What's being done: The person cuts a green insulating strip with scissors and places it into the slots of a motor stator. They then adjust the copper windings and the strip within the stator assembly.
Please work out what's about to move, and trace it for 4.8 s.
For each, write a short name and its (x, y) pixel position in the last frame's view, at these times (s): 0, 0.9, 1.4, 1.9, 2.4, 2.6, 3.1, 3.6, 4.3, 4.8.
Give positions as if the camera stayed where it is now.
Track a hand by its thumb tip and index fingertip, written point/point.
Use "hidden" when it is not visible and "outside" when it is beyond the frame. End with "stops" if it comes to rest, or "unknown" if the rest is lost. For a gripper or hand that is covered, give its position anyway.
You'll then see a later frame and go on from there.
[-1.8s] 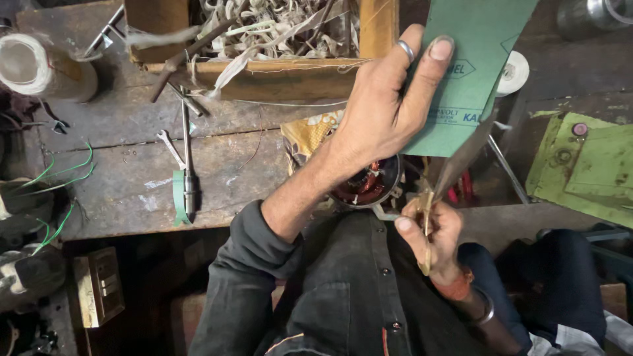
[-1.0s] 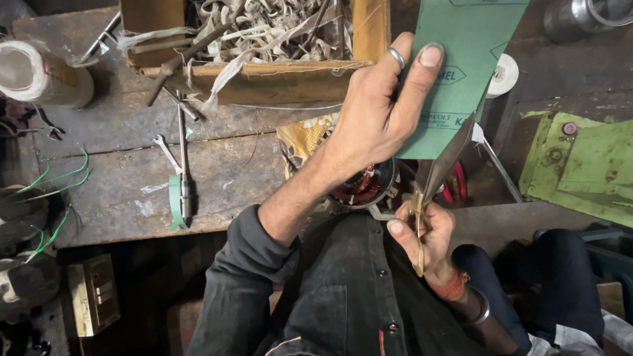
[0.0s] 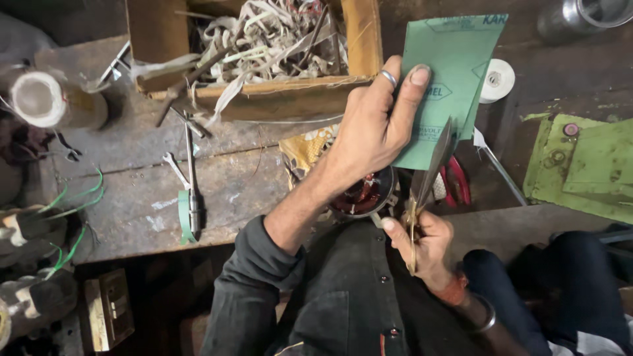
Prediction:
large brass-handled scissors: (417, 203) (425, 175) (423, 168) (422, 145) (414, 139) (412, 128) (456, 120) (463, 150) (489, 149) (478, 154)
green insulating paper piece: (443, 91) (444, 103) (436, 109) (420, 116) (421, 124) (415, 122) (403, 136) (437, 135) (385, 171) (366, 162)
narrow green paper offcut: hidden (451, 105) (441, 108) (420, 105) (415, 114) (410, 109) (419, 107) stops
left hand: (420, 74)/(408, 87) (433, 88)/(430, 85) (427, 96)/(424, 97) (413, 95)/(418, 101) (418, 104)/(422, 104) (413, 104)/(417, 105) (403, 110)/(410, 114) (431, 120)/(430, 113) (365, 194)/(379, 170) (392, 176)/(398, 172)
right hand: (388, 221)/(401, 232) (395, 200)/(407, 209) (397, 186)/(408, 202) (394, 180)/(400, 167) (398, 169)/(401, 170) (394, 164)/(396, 162) (428, 146)/(420, 150) (415, 176)/(415, 175) (431, 181)/(436, 175) (417, 181)/(419, 186)

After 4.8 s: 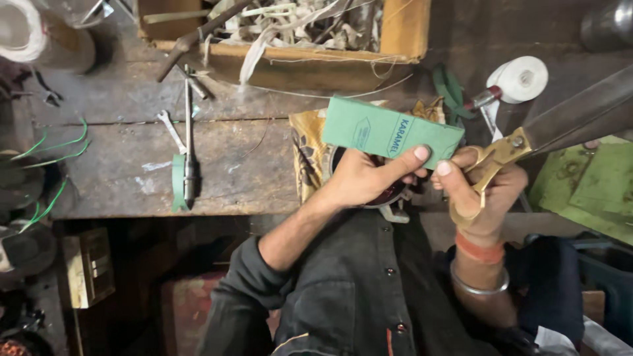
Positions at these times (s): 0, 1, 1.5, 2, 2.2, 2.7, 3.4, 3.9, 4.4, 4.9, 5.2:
large brass-handled scissors: (520, 142) (464, 194) (474, 196) (480, 193) (482, 193) (495, 184) (516, 179) (523, 179) (469, 177) (450, 173) (455, 173)
green insulating paper piece: (392, 133) (432, 120) (447, 127) (451, 125) (449, 124) (440, 122) (436, 121) (438, 122) (450, 72) (463, 66) (477, 54)
left hand: (419, 153)/(425, 150) (481, 143)/(486, 121) (493, 154)/(496, 140) (495, 153)/(491, 139) (492, 155)/(492, 133) (484, 157)/(488, 131) (480, 169)/(483, 145) (478, 171)/(477, 144) (420, 86)/(458, 107) (439, 81)/(436, 73) (455, 80)/(443, 70)
right hand: (444, 163)/(445, 168) (421, 237)/(425, 230) (425, 216)/(432, 226) (432, 206)/(442, 220) (437, 206)/(451, 220) (452, 207)/(474, 218) (487, 212)/(520, 216) (498, 220)/(536, 220) (431, 198)/(453, 209) (405, 203)/(416, 207) (407, 196)/(412, 204)

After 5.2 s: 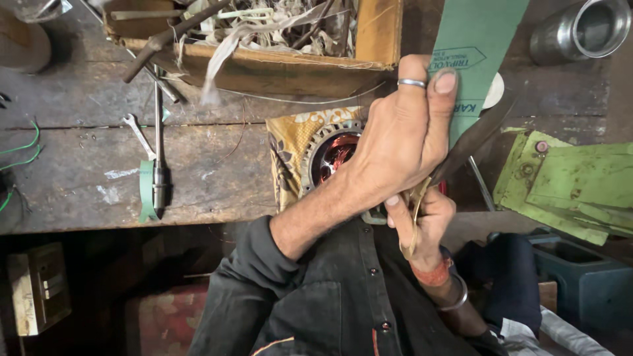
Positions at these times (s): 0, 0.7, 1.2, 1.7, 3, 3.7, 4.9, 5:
large brass-handled scissors: (435, 174) (440, 165) (445, 167) (444, 168) (450, 166) (451, 168) (471, 163) (475, 161)
green insulating paper piece: (469, 61) (474, 72) (480, 90) (480, 94) (485, 112) (483, 113) (481, 127) (483, 126)
left hand: (450, 84)/(436, 75) (453, 88)/(436, 81) (454, 104)/(437, 95) (457, 110)/(440, 106) (475, 100)/(446, 129) (467, 109)/(446, 122) (473, 124)/(451, 128) (472, 124)/(450, 129)
right hand: (392, 195)/(395, 204) (397, 190)/(404, 204) (400, 185)/(406, 193) (408, 179)/(414, 183) (403, 184)/(409, 184) (405, 186)/(412, 188) (427, 177)/(437, 180) (432, 181)/(441, 176)

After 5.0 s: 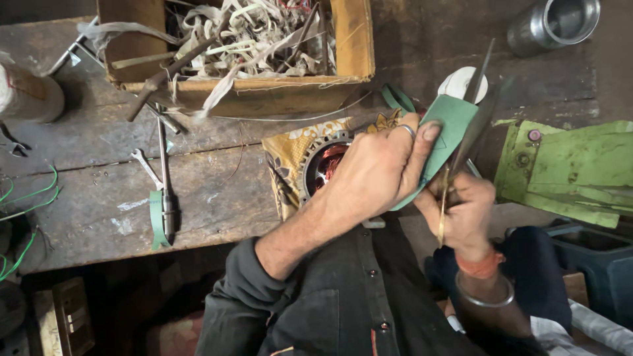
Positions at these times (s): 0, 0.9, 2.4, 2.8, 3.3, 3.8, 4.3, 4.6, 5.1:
large brass-handled scissors: (453, 166) (467, 164) hidden hidden hidden hidden hidden hidden hidden
green insulating paper piece: (445, 133) (437, 151) (379, 151) (432, 176) (409, 176) (349, 176) (357, 177) (360, 183) (365, 182)
green insulating paper piece: hidden hidden hidden (254, 191) (268, 173) (325, 178) (331, 168) (325, 180) (332, 173)
left hand: (433, 133)/(417, 139) (430, 147)/(411, 150) (374, 157)/(392, 150) (273, 170)/(270, 138) (285, 156)/(280, 146) (343, 190)/(337, 173) (332, 180)/(332, 173) (342, 189)/(344, 180) (337, 186)/(335, 175)
right hand: (415, 189)/(423, 184) (446, 195)/(471, 203) (391, 169)/(391, 161) (451, 185)/(452, 181) (417, 178)/(430, 163) (366, 183)/(361, 174) (369, 182)/(368, 174) (376, 188)/(375, 179) (378, 186)/(378, 178)

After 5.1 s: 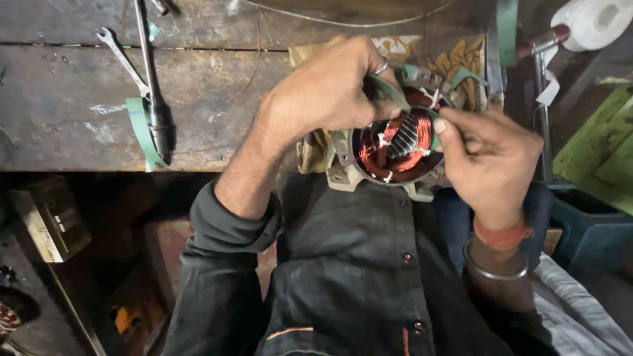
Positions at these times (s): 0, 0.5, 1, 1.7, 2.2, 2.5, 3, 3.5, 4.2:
green insulating paper piece: (427, 115) (404, 94) (407, 84) (413, 94) (409, 84) (413, 94) (390, 97) (384, 93) (378, 103)
green insulating paper piece: (386, 91) (385, 62) (424, 32) (455, 34) (450, 18) (443, 58) (349, 69) hidden hidden
motor stator with copper windings: (400, 136) (373, 126) (371, 119) (373, 122) (369, 115) (373, 119) (364, 114) (355, 114) (351, 118)
left hand: (388, 111)/(390, 94) (385, 77)/(385, 50) (423, 46)/(419, 27) (440, 46)/(441, 36) (433, 55)/(431, 35) (422, 63)/(415, 36) (359, 84)/(348, 78) (364, 105)/(359, 113) (369, 88)/(366, 106)
right hand: (442, 124)/(447, 114) (429, 116)/(432, 108) (431, 106)/(425, 140) (422, 110)/(417, 139) (424, 100)/(420, 124) (439, 105)/(443, 87) (404, 100)/(402, 84) (403, 76)/(398, 81) (382, 76)/(380, 83)

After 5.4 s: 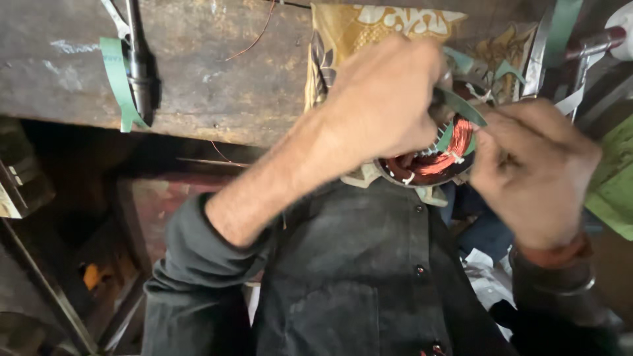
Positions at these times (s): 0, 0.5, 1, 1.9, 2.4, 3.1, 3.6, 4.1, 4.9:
green insulating paper piece: (453, 133) (441, 126) (412, 114) (428, 103) (428, 103) (428, 103) (428, 103) (428, 103) hidden
green insulating paper piece: (453, 101) (433, 81) (428, 69) (418, 80) (421, 77) (305, 51) (317, 95) (319, 188) (460, 127)
motor stator with copper windings: (427, 136) (414, 132) (398, 123) (434, 135) (437, 138) (406, 115) stops
left hand: (430, 105)/(429, 76) (455, 105)/(440, 86) (447, 99)/(433, 65) (433, 138)/(422, 65) (463, 124)/(431, 65) outside (341, 58)/(350, 66) (313, 184)/(307, 154) outside
right hand: (483, 126)/(479, 108) (476, 111)/(483, 104) (481, 118)/(490, 112) (461, 149)/(526, 86) (472, 146)/(534, 89) (507, 61)/(613, 7) (603, 74)/outside (345, 183)/(352, 141) (464, 129)/(478, 121)

